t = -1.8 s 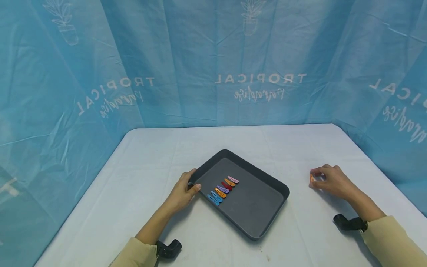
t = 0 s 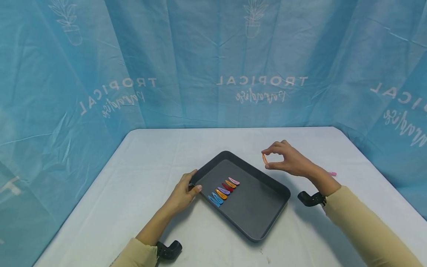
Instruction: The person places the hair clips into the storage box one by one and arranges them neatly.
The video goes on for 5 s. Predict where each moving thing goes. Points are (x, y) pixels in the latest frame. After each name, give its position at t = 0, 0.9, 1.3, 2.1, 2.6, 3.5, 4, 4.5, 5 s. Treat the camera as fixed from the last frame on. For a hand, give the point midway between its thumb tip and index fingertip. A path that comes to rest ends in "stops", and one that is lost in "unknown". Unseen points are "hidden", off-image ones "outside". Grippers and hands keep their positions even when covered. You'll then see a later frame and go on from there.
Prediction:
orange hair clip: (265, 159) (239, 169) (238, 174) (236, 177) stops
right hand: (259, 161) (234, 169) (232, 173) (231, 178) (231, 179) (260, 158) (291, 162) (309, 174) (313, 179)

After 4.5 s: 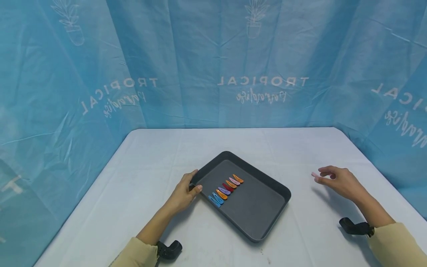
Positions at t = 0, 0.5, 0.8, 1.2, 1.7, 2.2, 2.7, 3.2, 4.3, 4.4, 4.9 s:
light pink hair clip: (316, 176) (318, 176) (317, 177) (318, 176) (318, 176) (318, 175) (306, 166) (278, 158) (242, 170) (242, 171) (241, 175)
right hand: (310, 174) (314, 179) (312, 177) (312, 176) (312, 174) (312, 176) (299, 166) (272, 159) (236, 169) (235, 171) (235, 175)

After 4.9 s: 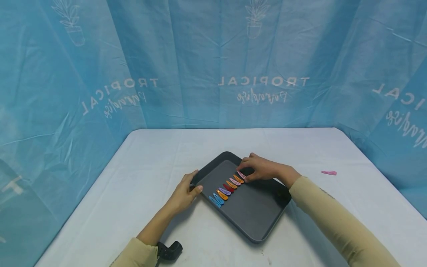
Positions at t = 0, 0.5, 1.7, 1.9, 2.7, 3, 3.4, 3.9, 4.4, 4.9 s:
right hand: (235, 175) (234, 177) (266, 154) (280, 154) (316, 163) (321, 170) (322, 175) (320, 176) (323, 172) (322, 172)

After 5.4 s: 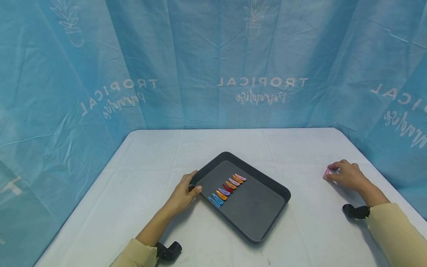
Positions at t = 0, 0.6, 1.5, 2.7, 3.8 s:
bright pink hair clip: (327, 173) (317, 167) (271, 154) (244, 173) (243, 175)
right hand: (321, 172) (310, 165) (264, 154) (238, 171) (237, 175)

